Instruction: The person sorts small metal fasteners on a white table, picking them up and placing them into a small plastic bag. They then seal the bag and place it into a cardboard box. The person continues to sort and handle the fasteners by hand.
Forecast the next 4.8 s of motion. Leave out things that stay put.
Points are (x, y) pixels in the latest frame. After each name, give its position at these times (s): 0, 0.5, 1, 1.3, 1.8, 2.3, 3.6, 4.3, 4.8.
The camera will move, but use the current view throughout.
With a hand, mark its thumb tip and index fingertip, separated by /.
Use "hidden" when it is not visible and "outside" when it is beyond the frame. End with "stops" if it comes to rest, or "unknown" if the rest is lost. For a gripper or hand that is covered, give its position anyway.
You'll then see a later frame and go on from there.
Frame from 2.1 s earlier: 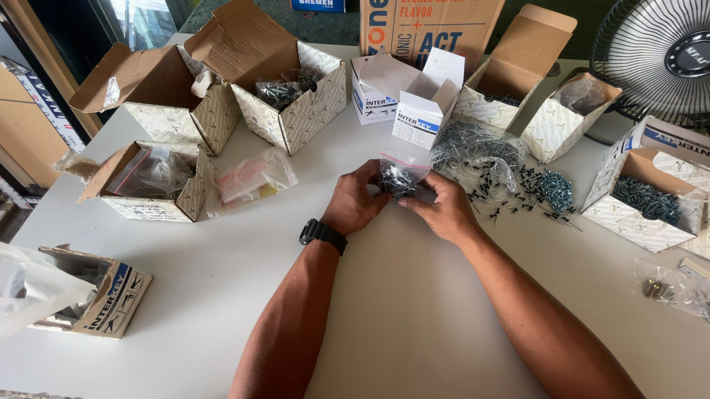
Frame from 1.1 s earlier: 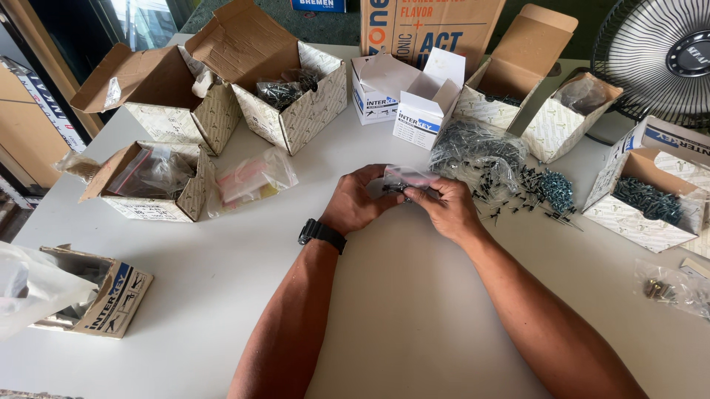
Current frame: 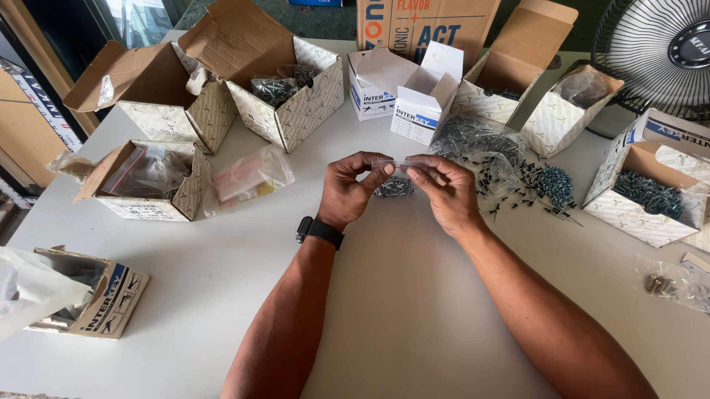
left hand: (392, 166)/(390, 159) (394, 166)/(394, 165) (401, 171)/(398, 171) (401, 172)/(399, 171) (400, 173)/(398, 173) (391, 168)/(390, 170) (384, 169)/(378, 157) (385, 178)/(384, 167) (383, 178)/(384, 168)
right hand: (409, 169)/(409, 159) (411, 167)/(410, 160) (408, 169)/(408, 164) (408, 170)/(408, 166) (410, 174)/(410, 172) (420, 166)/(420, 164) (427, 165)/(425, 164) (414, 180)/(423, 168) (417, 181)/(426, 168)

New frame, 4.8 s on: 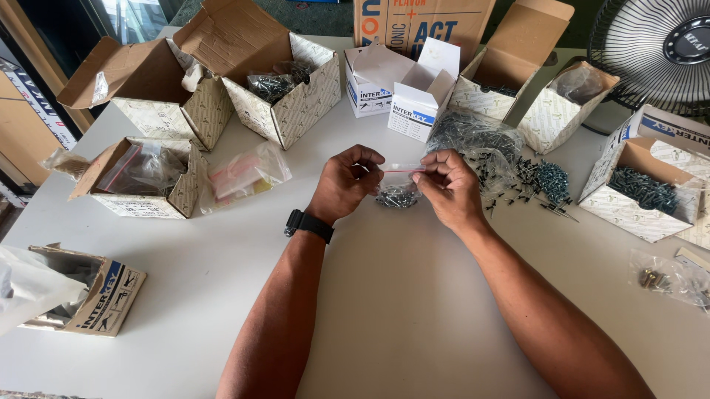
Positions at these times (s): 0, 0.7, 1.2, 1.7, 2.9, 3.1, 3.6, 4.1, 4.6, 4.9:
small zip bag filled with rivets: (396, 191) (400, 193) (401, 183) (401, 174) (271, 62) (287, 55) (302, 65) (308, 67) stops
left hand: (381, 174)/(381, 164) (381, 203)/(386, 194) (390, 197)/(382, 192) (391, 190)/(379, 190) (264, 76)/(263, 81) (266, 80)/(259, 75) (277, 88)/(280, 87) (305, 91)/(305, 90) (313, 177)/(319, 157) (245, 180)/(237, 158)
right hand: (414, 177)/(423, 164) (395, 211)/(400, 184) (401, 198)/(409, 170) (406, 192)/(411, 161) (293, 70)/(296, 60) (307, 51)/(313, 47) (311, 64)/(313, 60) (327, 135)/(331, 131) (328, 194)/(327, 169) (289, 165)/(283, 161)

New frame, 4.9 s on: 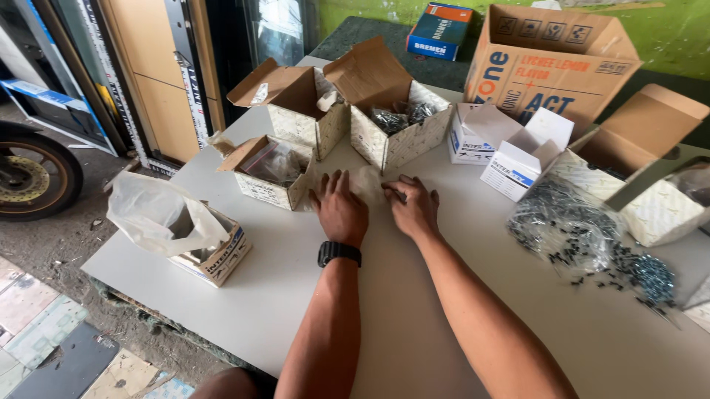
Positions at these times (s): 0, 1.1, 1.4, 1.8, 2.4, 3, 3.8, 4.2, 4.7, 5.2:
small empty clear zip bag: hidden (369, 180) (372, 180) (391, 175) (463, 226) (464, 237) (460, 245) (479, 245) (463, 256) (465, 256)
left hand: (349, 193)/(347, 173) (363, 187)/(350, 176) (356, 197)/(354, 178) (352, 198)/(352, 180) (462, 230)/(456, 210) (463, 233)/(462, 227) (459, 221)/(464, 221) (498, 274)/(486, 209) (471, 272)/(481, 230) (471, 264)/(481, 233)
right hand: (386, 190)/(381, 186) (371, 185)/(369, 186) (378, 186)/(383, 186) (403, 172)/(408, 170) (459, 236)/(469, 219) (463, 234)/(478, 221) (471, 233)/(477, 224) (482, 234)/(479, 232) (463, 250)/(469, 257) (474, 255)/(471, 247)

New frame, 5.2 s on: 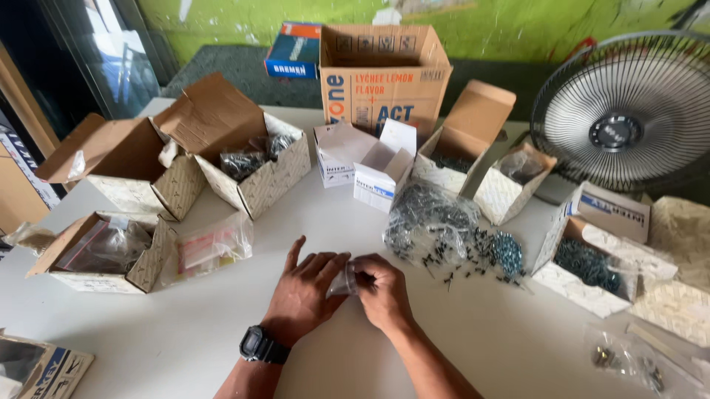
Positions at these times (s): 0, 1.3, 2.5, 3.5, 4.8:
small empty clear zip bag: (343, 280) (350, 268) hidden (309, 257) (309, 257)
left hand: (346, 289)/(347, 257) (361, 279)/(355, 258) (358, 276)/(331, 220) (391, 312)/(376, 258) (393, 315)/(385, 256)
right hand: (352, 276)/(345, 270) (361, 261)/(357, 253) (416, 247)/(418, 230) (396, 241)/(404, 236) (393, 273)/(422, 249)

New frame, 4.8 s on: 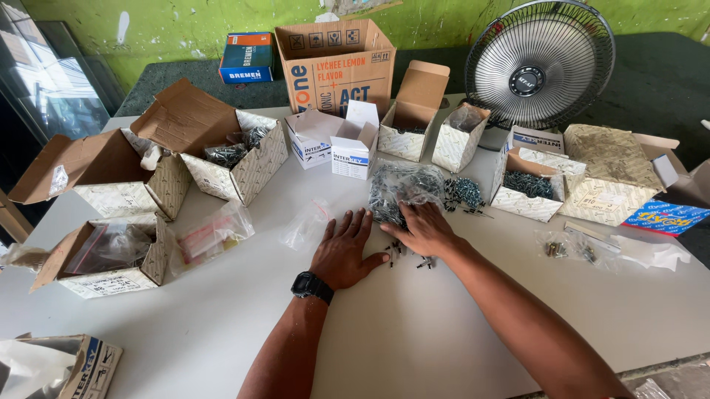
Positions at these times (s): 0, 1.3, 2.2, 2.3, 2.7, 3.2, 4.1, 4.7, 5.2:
small empty clear zip bag: (306, 227) (274, 195) (283, 199) stops
bunch of loose black rivets: (406, 246) (403, 250) (405, 240) (405, 236) (406, 235) (405, 237) (418, 226) (429, 226) (425, 224)
left hand: (389, 256)/(371, 212) (324, 224)/(302, 191) (396, 269)/(391, 234) (396, 268)/(393, 236) (384, 264)/(392, 244) (384, 265)/(391, 238) (378, 260)/(384, 248) (365, 247)/(370, 223) (356, 250)/(366, 239)
right hand: (381, 224)/(399, 204) (392, 272)/(404, 229) (398, 247)/(400, 224) (393, 254)/(395, 227) (400, 250)/(395, 228) (390, 272)/(391, 239) (413, 235)/(411, 214) (395, 267)/(395, 244) (407, 246)/(398, 235)

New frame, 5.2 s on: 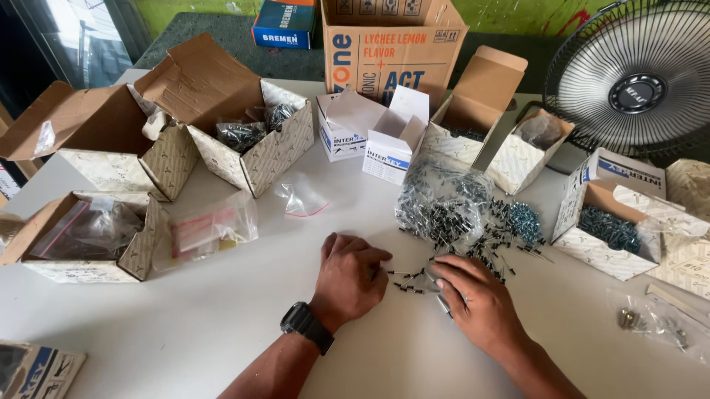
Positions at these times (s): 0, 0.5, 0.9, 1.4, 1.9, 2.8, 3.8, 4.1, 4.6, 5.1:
left hand: (378, 274)/(391, 261) (405, 296)/(406, 274) (394, 281)/(400, 276) (386, 279)/(398, 271) (387, 290)/(397, 266) (379, 286)/(399, 269) (377, 290)/(396, 264) (381, 286)/(395, 266) (381, 282)/(395, 267) (391, 298)/(397, 274)
right hand: (441, 281)/(433, 264) (425, 289)/(423, 269) (440, 282)/(438, 277) (421, 290)/(408, 271) (426, 286)/(414, 261) (436, 281)/(423, 249) (409, 298)/(410, 253) (411, 292)/(409, 255) stops

